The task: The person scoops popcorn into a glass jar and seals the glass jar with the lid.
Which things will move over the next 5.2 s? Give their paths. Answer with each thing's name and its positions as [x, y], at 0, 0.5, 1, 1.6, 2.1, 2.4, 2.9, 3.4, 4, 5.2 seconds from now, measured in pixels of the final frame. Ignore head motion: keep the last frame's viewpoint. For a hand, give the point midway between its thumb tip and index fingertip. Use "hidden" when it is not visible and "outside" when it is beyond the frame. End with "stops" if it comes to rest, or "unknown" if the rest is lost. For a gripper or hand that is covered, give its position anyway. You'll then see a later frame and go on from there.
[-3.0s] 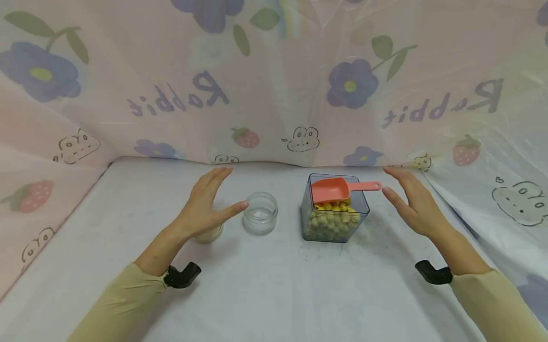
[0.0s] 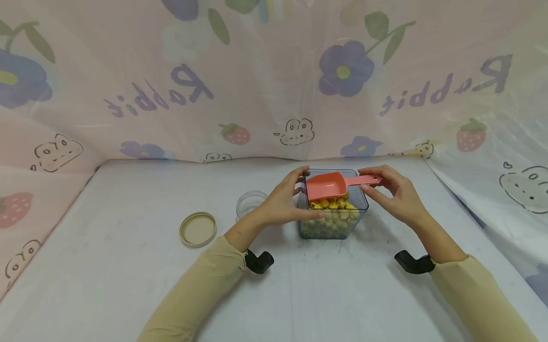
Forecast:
pink plastic scoop: [337, 184] [337, 184] [349, 180] [360, 177] [357, 177] [357, 176] [351, 185] [344, 190] [344, 188] [349, 182]
right hand: [366, 183] [367, 185] [378, 177] [387, 170] [380, 168] [375, 168] [370, 178] [364, 186] [370, 186] [378, 181]

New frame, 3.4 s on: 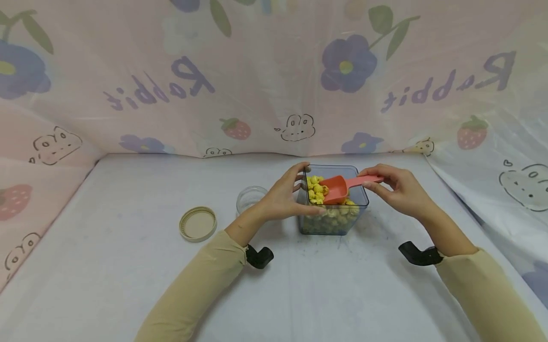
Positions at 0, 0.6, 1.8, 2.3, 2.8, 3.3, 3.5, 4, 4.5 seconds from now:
pink plastic scoop: [344, 186] [345, 185] [350, 179] [350, 174] [347, 167] [335, 162] [327, 161] [313, 160] [302, 167]
left hand: [320, 186] [319, 186] [320, 185] [320, 185] [316, 186] [290, 186] [280, 188] [260, 196] [253, 202]
right hand: [365, 183] [371, 182] [378, 178] [379, 174] [376, 167] [365, 161] [360, 159] [346, 159] [333, 164]

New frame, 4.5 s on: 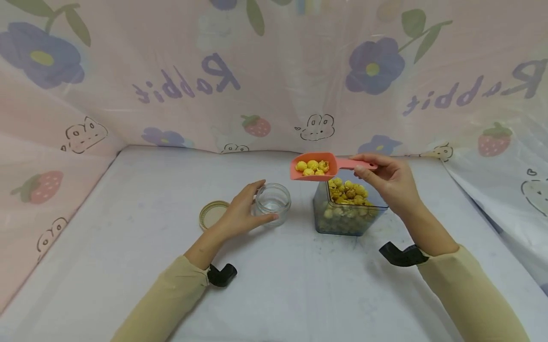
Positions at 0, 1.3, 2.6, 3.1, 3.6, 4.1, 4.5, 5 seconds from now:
pink plastic scoop: [325, 166] [306, 177] [302, 185] [303, 185] [306, 180] [322, 174] [339, 175] [358, 175]
right hand: [357, 165] [333, 172] [325, 179] [326, 179] [334, 175] [352, 172] [371, 175] [392, 176]

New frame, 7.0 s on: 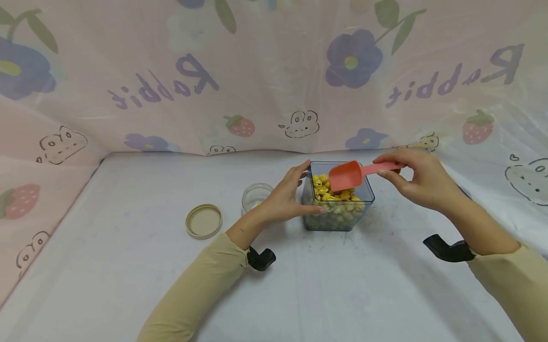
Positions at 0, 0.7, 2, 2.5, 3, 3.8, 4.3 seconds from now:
pink plastic scoop: [356, 174] [353, 177] [345, 182] [345, 182] [346, 185] [345, 183] [345, 178]
right hand: [382, 170] [379, 172] [372, 181] [372, 179] [371, 183] [373, 181] [376, 179]

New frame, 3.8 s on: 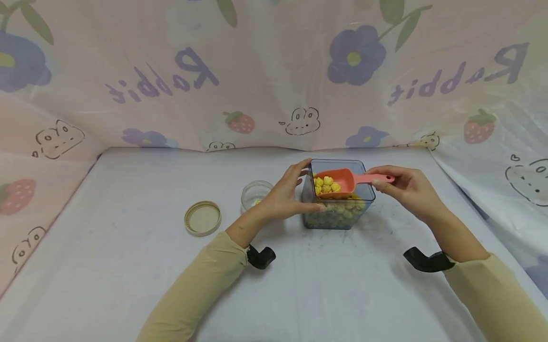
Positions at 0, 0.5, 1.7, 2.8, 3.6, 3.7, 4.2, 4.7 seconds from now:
pink plastic scoop: [346, 181] [346, 176] [331, 167] [301, 171] [295, 175] [294, 174] [288, 177] [289, 178]
left hand: [321, 182] [321, 183] [295, 180] [267, 189] [264, 196] stops
right hand: [373, 180] [377, 178] [364, 168] [331, 167] [322, 171] [320, 170] [314, 172] [313, 172]

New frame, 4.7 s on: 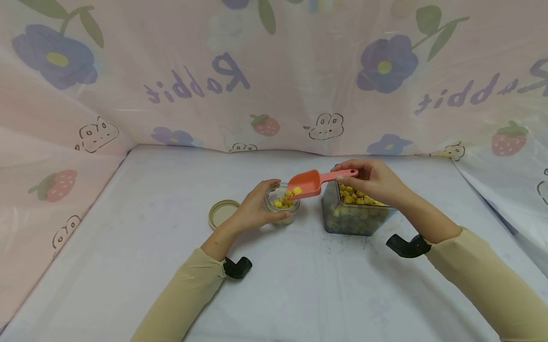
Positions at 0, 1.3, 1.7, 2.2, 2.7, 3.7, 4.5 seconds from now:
pink plastic scoop: [314, 181] [335, 172] [348, 170] [364, 170] [377, 173] [385, 177] [378, 178]
left hand: [286, 198] [293, 192] [304, 185] [318, 184] [333, 186] [351, 185] [350, 186]
right hand: [339, 176] [364, 171] [380, 169] [398, 169] [411, 173] [415, 173] [403, 175]

